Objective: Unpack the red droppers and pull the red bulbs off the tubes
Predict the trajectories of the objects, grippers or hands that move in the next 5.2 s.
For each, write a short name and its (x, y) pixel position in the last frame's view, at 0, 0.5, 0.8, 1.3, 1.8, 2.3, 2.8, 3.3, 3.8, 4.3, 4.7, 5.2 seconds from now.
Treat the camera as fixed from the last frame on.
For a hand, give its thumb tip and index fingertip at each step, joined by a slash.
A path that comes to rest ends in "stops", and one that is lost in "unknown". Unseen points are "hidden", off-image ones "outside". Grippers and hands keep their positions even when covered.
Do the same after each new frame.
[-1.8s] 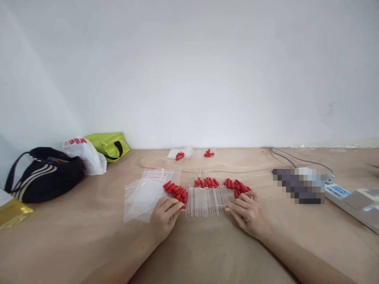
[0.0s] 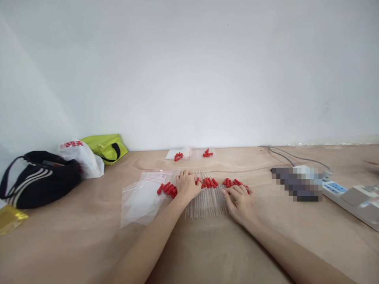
red dropper bulb: (197, 182) (187, 203) (195, 206) (197, 213) (183, 209) (154, 187) (157, 191) stops
clear dropper tube: hidden (200, 200) (207, 204) (206, 212) (218, 207) (227, 203) hidden hidden hidden hidden hidden hidden
red dropper bulb: hidden hidden hidden hidden hidden hidden hidden hidden hidden (190, 201) (197, 207) (198, 216)
clear dropper tube: hidden hidden hidden hidden hidden hidden hidden hidden hidden (203, 198) (208, 208) (207, 216)
left hand: (198, 181)/(196, 183) (184, 203)/(186, 203) (191, 207)/(193, 207) (198, 214)/(200, 213) (185, 209)/(188, 212) (155, 187)/(155, 180) (152, 189)/(153, 185) (198, 189)/(196, 188) (208, 182)/(209, 183) (185, 204)/(189, 198) (191, 209)/(197, 204) (198, 215)/(199, 216)
right hand: (226, 191)/(223, 194) (217, 204)/(218, 185) (213, 208)/(209, 200) (212, 213)/(210, 213) (222, 209)/(220, 211) (230, 195)/(223, 192) (219, 203)/(219, 194) (227, 193)/(224, 194) (227, 193)/(225, 198) (219, 205)/(217, 188) (210, 208)/(207, 205) (210, 215)/(209, 216)

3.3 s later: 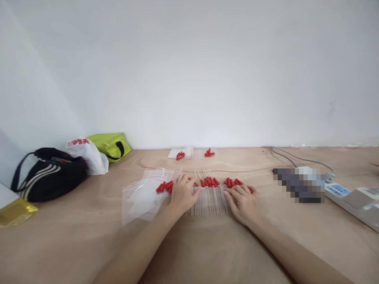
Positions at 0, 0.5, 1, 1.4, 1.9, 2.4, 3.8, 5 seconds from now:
red dropper bulb: hidden hidden (191, 199) (198, 205) (198, 214) (199, 217) (160, 187) (159, 188)
clear dropper tube: hidden hidden (204, 196) (209, 206) (207, 214) (208, 217) hidden hidden
red dropper bulb: hidden hidden (196, 183) (196, 183) (196, 183) (196, 183) (196, 183) (190, 203)
clear dropper tube: hidden hidden (195, 175) (195, 175) (195, 175) (195, 175) (195, 175) (202, 202)
left hand: (199, 188)/(197, 187) (209, 181)/(210, 182) (186, 202)/(190, 196) (192, 207)/(198, 202) (199, 213)/(199, 214) (198, 214)/(197, 220) (166, 186)/(166, 183) (189, 202)/(189, 204)
right hand: (227, 192)/(225, 193) (227, 193)/(225, 197) (219, 204)/(218, 187) (210, 207)/(208, 204) (211, 213)/(210, 214) (213, 217)/(210, 216) (205, 209)/(209, 197) (212, 207)/(210, 191)

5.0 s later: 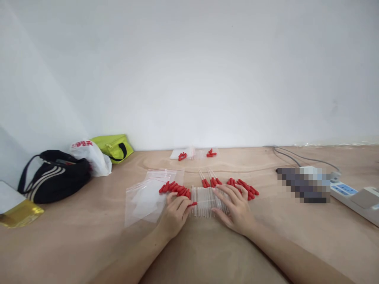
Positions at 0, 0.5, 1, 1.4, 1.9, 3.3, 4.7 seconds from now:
red dropper bulb: (193, 204) (198, 208) (199, 215) (200, 218) (166, 193) (158, 189) (158, 189)
clear dropper tube: (205, 202) (208, 208) (208, 216) (208, 218) (220, 198) hidden hidden
left hand: (192, 203)/(192, 205) (197, 208)/(198, 209) (200, 213)/(198, 218) (198, 215)/(197, 222) (164, 194)/(168, 193) (200, 188)/(199, 189) (197, 212)/(199, 204)
right hand: (215, 207)/(213, 192) (211, 210)/(206, 207) (214, 215)/(211, 215) (215, 217)/(212, 217) (228, 200)/(224, 200) (230, 190)/(229, 193) (212, 209)/(208, 207)

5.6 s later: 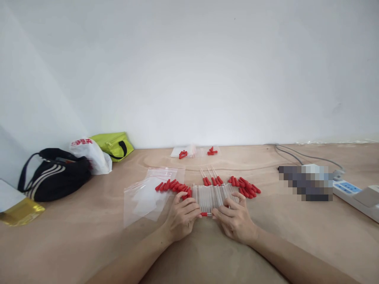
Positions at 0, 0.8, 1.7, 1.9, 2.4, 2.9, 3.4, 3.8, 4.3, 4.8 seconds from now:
red dropper bulb: (203, 214) (199, 213) (155, 185) (162, 188) (159, 187) (159, 187) (159, 187) (159, 187) (159, 187) hidden
clear dropper tube: (211, 214) (210, 214) (216, 199) hidden hidden hidden hidden hidden hidden hidden
red dropper bulb: (205, 181) (205, 181) (205, 181) (205, 181) (205, 181) (195, 181) (203, 205) (203, 211) (202, 214) (165, 183)
clear dropper tube: (202, 173) (202, 173) (202, 173) (202, 173) (202, 172) (205, 168) (213, 204) (209, 211) (209, 214) (227, 196)
left hand: (201, 211)/(201, 217) (193, 209)/(196, 213) (161, 182)/(159, 181) (165, 183)/(166, 181) (207, 182)/(202, 186) (194, 184)/(193, 185) (198, 205)/(198, 206) (204, 211)/(204, 212) (201, 211)/(201, 217) (167, 193)/(171, 186)
right hand: (215, 215)/(213, 214) (221, 213)/(215, 211) (218, 194)/(215, 190) (212, 199)/(214, 194) (218, 195)/(218, 190) (223, 195)/(220, 187) (215, 204)/(211, 201) (214, 211)/(209, 210) (215, 213)/(212, 213) (228, 194)/(222, 188)

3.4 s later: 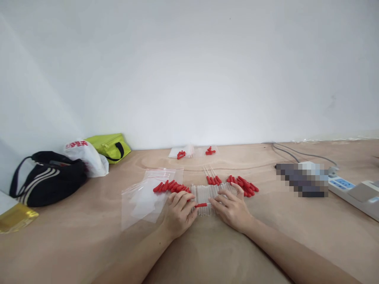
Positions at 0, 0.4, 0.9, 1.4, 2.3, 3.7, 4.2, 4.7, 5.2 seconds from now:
red dropper bulb: (201, 205) (202, 212) (201, 214) (163, 184) (156, 188) (156, 188) (156, 188) (156, 188) hidden
clear dropper tube: (211, 204) (208, 212) (208, 214) (226, 196) hidden hidden hidden hidden hidden
red dropper bulb: (208, 180) (208, 180) (208, 180) (208, 180) (208, 180) (202, 204) (201, 211) (201, 213) (164, 182)
clear dropper tube: (205, 171) (205, 171) (205, 171) (205, 171) (205, 171) (212, 203) (209, 210) (209, 213) (225, 193)
left hand: (197, 206)/(197, 206) (203, 211)/(203, 212) (200, 212)/(200, 218) (165, 194)/(169, 187) (194, 188)/(194, 187) (197, 206)/(198, 209) (203, 209)/(199, 211) (200, 211)/(200, 216) (163, 184)/(166, 181)
right hand: (214, 204)/(209, 201) (213, 211)/(208, 210) (214, 213)/(211, 213) (227, 193)/(221, 188) (213, 203)/(215, 193) (214, 204)/(210, 199) (215, 210)/(212, 210) (217, 213)/(213, 212) (226, 190)/(223, 191)

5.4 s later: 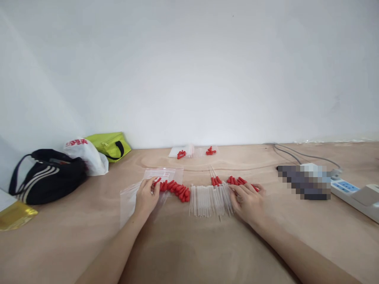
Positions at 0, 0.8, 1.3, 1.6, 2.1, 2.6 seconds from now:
dropper with red bulb: (217, 177) (217, 177) (218, 178) (220, 176) (214, 206) (209, 210)
left hand: (158, 183)/(159, 178) (227, 231)/(217, 196) (223, 214)/(213, 189) (223, 214)/(212, 188) (204, 210)/(208, 201) (203, 209)/(203, 213)
right hand: (234, 190)/(229, 189) (225, 192)/(226, 192) (220, 175)/(221, 179) (222, 173)/(223, 178) (222, 204)/(223, 207) (213, 211)/(212, 209)

